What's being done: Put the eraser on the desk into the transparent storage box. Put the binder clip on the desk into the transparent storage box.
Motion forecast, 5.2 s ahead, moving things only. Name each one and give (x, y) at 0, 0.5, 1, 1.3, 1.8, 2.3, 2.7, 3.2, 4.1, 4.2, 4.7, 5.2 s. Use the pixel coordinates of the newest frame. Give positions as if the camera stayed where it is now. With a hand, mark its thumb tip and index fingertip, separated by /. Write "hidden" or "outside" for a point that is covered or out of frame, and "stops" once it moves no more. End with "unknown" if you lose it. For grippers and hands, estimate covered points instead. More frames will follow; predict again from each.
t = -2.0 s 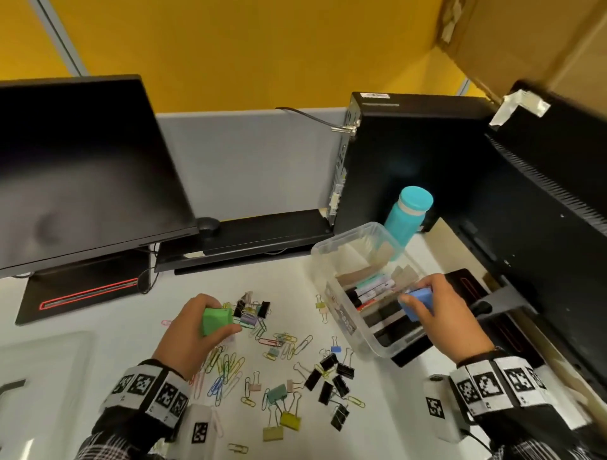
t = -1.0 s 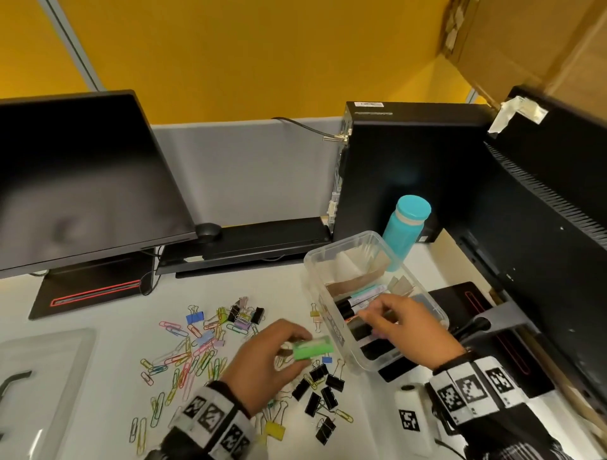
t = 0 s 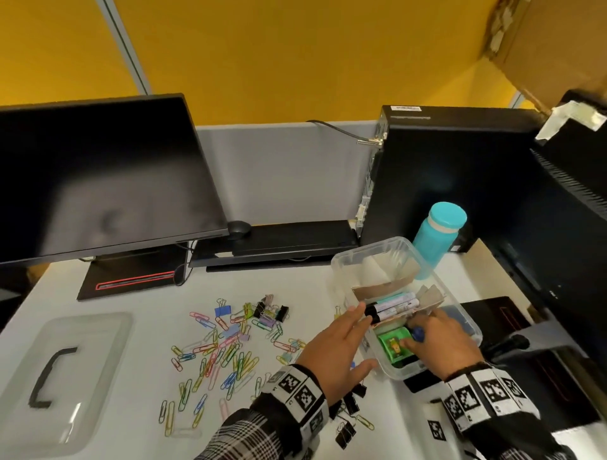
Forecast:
left hand: (379, 363)/(370, 311) (300, 349)/(303, 314) (220, 350)/(238, 333) (206, 373)/(223, 346) (216, 353)/(219, 336) (214, 349)/(212, 334) (209, 341)/(208, 329) (229, 342)/(232, 319) (238, 339)/(235, 321) (236, 337)/(233, 318) (242, 363)/(245, 341) (176, 351)/(176, 352)
right hand: (400, 339)/(403, 324) (397, 319)/(385, 327) (281, 312)/(281, 301) (280, 317)/(275, 298) (286, 306)/(277, 307) (264, 311)/(265, 304) (281, 299)/(281, 308) (255, 351)/(249, 346) (249, 337)/(242, 349) (245, 334)/(240, 345) (249, 333)/(242, 340) (285, 334)/(279, 335)

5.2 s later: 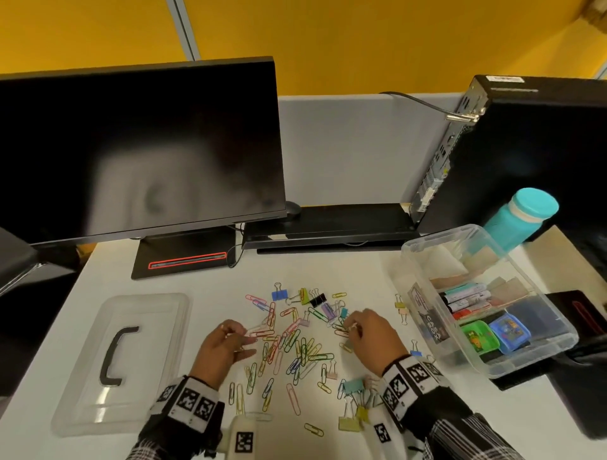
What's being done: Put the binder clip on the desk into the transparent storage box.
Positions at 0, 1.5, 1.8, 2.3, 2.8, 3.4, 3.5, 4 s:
blue binder clip: (279, 295) hidden (293, 322) (274, 328) (260, 343) (389, 278) (427, 261) hidden
purple binder clip: (328, 310) (316, 323) (315, 320) (295, 324) (279, 337) (402, 274) (435, 259) hidden
left hand: (243, 336)/(246, 337) (299, 314)/(304, 310) (316, 318)/(315, 326) (296, 325)/(292, 338) (282, 338)/(275, 350) (410, 276)/(400, 272) (442, 262)/(429, 256) (439, 254)/(440, 243)
right hand: (353, 322)/(344, 322) (315, 334)/(320, 314) (314, 333)/(318, 313) (341, 357)/(344, 328) (419, 249)/(428, 251) (494, 311)/(497, 296) (490, 318)/(496, 298) (502, 322)/(494, 300)

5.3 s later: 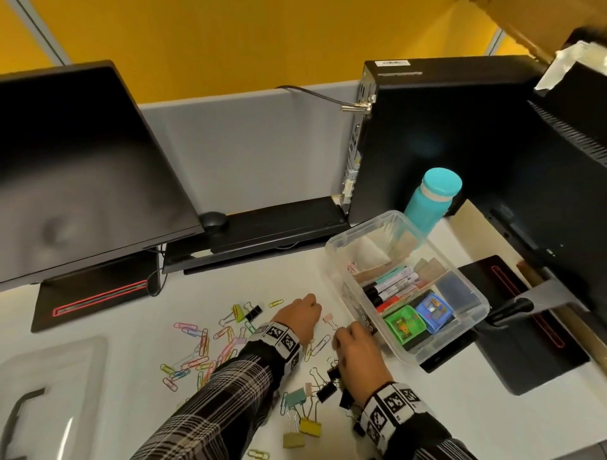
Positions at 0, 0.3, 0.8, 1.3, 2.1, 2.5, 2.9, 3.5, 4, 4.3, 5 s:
black binder clip: (326, 392) (326, 392) (326, 392) (326, 392) (324, 399) (317, 382) (295, 366) (288, 365) (269, 376) (282, 356) hidden
black binder clip: (335, 373) (335, 373) (331, 372) (396, 409) hidden hidden hidden hidden hidden hidden hidden
black binder clip: (367, 372) (367, 372) (367, 372) (367, 372) (370, 386) hidden hidden hidden hidden hidden hidden
left hand: (304, 324)/(313, 314) (311, 308)/(320, 306) (321, 318)/(326, 308) (307, 323)/(315, 315) (317, 406)/(325, 383) (328, 391)/(321, 362) (304, 370)/(297, 345) (298, 371)/(290, 348) (282, 384)/(273, 362) (295, 363)/(286, 341) (365, 255)/(363, 248)
right hand: (343, 358)/(331, 342) (350, 368)/(334, 353) (329, 365)/(334, 365) (383, 383)/(386, 388) (367, 372)/(382, 393) (360, 378)/(385, 386) (367, 394)/(386, 380) (345, 378)/(359, 366) (343, 250)/(355, 240) (364, 249)/(367, 234) (417, 317)/(418, 285)

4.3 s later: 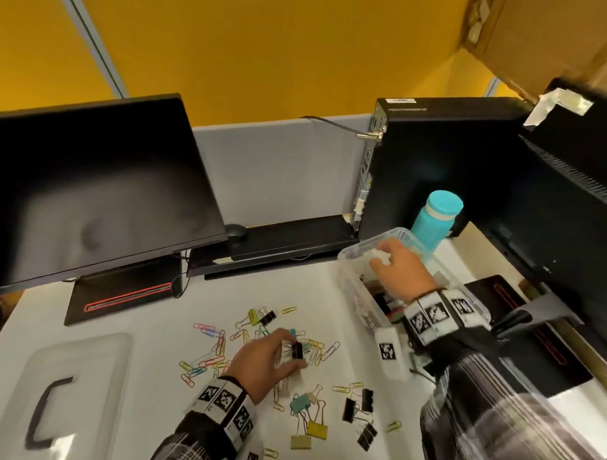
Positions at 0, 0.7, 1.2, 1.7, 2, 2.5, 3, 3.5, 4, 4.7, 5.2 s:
large yellow binder clip: (317, 430) (317, 430) (317, 430) (317, 430) (317, 430) hidden hidden hidden (348, 288) hidden hidden
black binder clip: (367, 400) (367, 400) (367, 400) (366, 397) (366, 399) (366, 399) (386, 314) hidden hidden hidden hidden
black binder clip: (349, 410) (349, 410) (349, 410) (336, 405) hidden hidden hidden hidden hidden hidden hidden
black binder clip: (367, 436) (367, 436) (367, 436) (365, 433) (391, 422) hidden hidden hidden hidden hidden hidden
left hand: (308, 360)/(299, 340) (374, 267)/(372, 261) (359, 354)/(366, 347) (343, 415)/(352, 385) (305, 397)/(315, 394) (318, 433)/(329, 414) (326, 425)/(334, 404) (292, 394)/(297, 372) (351, 295)/(353, 280) (353, 276)/(355, 263) outside/(300, 449)
right hand: (374, 258)/(376, 245) (422, 321)/(423, 293) (378, 410)/(384, 399) (364, 447)/(361, 426) (382, 409)/(379, 408) (358, 406)/(369, 389) (376, 325)/(388, 321) (355, 256)/(368, 249) (380, 312)/(393, 279) (384, 314)/(390, 288) (313, 430)/(295, 406)

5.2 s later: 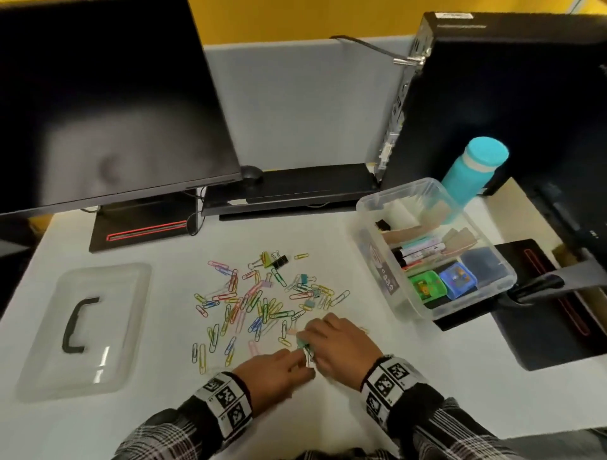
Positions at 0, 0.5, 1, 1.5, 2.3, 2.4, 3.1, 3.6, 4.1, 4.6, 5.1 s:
large teal binder clip: (305, 347) (343, 320) hidden hidden hidden hidden (357, 328) hidden hidden hidden hidden
left hand: (279, 406)/(304, 380) (303, 395)/(311, 364) (296, 333)/(292, 318) (293, 328)/(300, 320) (302, 286)/(294, 289) (312, 291)/(297, 291) (291, 293)/(281, 309) (240, 310)/(235, 320) (239, 305)/(237, 315) (250, 313)/(244, 320) (348, 239)/(337, 234)
right hand: (317, 366)/(302, 343) (341, 316)/(338, 315) (319, 337)/(314, 326) (327, 335)/(322, 331) (316, 338)/(321, 336) (325, 329)/(325, 335) (345, 310)/(330, 309) (282, 289)/(295, 280) (350, 224)/(354, 227) (386, 203)/(385, 200) (449, 271)/(454, 250)

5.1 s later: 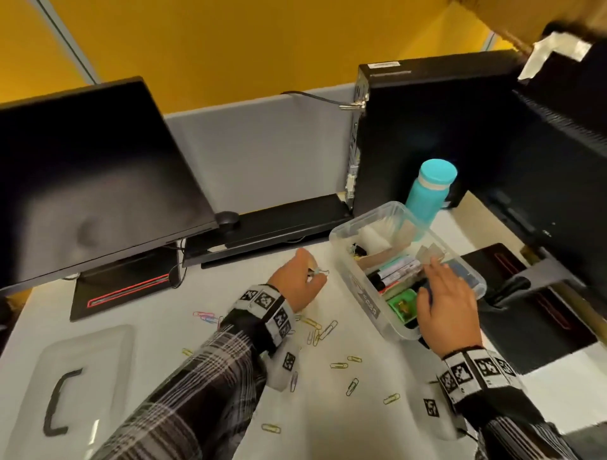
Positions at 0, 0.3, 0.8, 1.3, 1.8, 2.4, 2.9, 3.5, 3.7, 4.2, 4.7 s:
black binder clip: (263, 302) (263, 302) (263, 302) (263, 302) (243, 305) (175, 333) hidden hidden hidden hidden (297, 262)
yellow-green binder clip: (250, 301) (250, 301) (250, 301) (250, 301) (250, 301) (250, 301) (251, 303) (234, 321) (224, 331) (220, 348) (310, 248)
left hand: (322, 272)/(312, 268) (363, 243)/(355, 224) (247, 316)/(256, 304) (255, 297)/(252, 280) (239, 300)/(236, 306) (173, 320)/(188, 319) (254, 309)/(250, 294) (237, 330)/(235, 313) (228, 340)/(226, 326) (226, 358)/(221, 345) (314, 257)/(310, 241)
right hand: (421, 289)/(424, 267) (421, 288)/(422, 264) (365, 292)/(362, 261) (291, 316)/(286, 312) (293, 316)/(288, 318) (249, 329)/(254, 311) (272, 327)/(278, 326) (301, 349)/(308, 356) (306, 308)/(311, 310) (344, 229)/(354, 223) (403, 282)/(414, 258)

